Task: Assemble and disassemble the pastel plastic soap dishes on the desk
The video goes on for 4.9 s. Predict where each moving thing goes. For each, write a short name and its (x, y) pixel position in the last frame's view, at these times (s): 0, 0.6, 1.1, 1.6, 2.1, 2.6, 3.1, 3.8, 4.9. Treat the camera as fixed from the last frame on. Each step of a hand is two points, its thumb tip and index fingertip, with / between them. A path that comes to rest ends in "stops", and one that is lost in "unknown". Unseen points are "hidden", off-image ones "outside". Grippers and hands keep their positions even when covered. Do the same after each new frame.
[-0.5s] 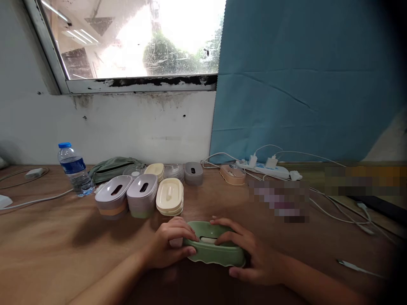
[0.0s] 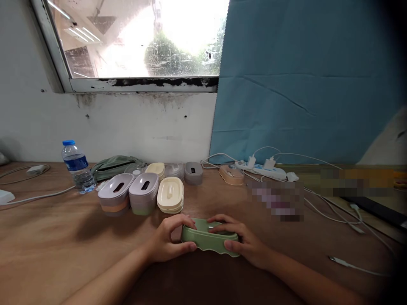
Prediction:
green slotted soap dish shell: (210, 236) (212, 234) (223, 205) (231, 184) (200, 157) (193, 165) stops
cream soap dish base: hidden (211, 255) (213, 249) (215, 247) (202, 209) (196, 200) (196, 200) (195, 199) (196, 196)
left hand: (194, 247)/(196, 231) (193, 258)/(196, 227) (190, 260)/(198, 225) (183, 249)/(200, 249) (214, 229)/(214, 231) (208, 216)/(208, 216) (206, 214)/(208, 215) (206, 215)/(208, 215) (203, 215)/(208, 212)

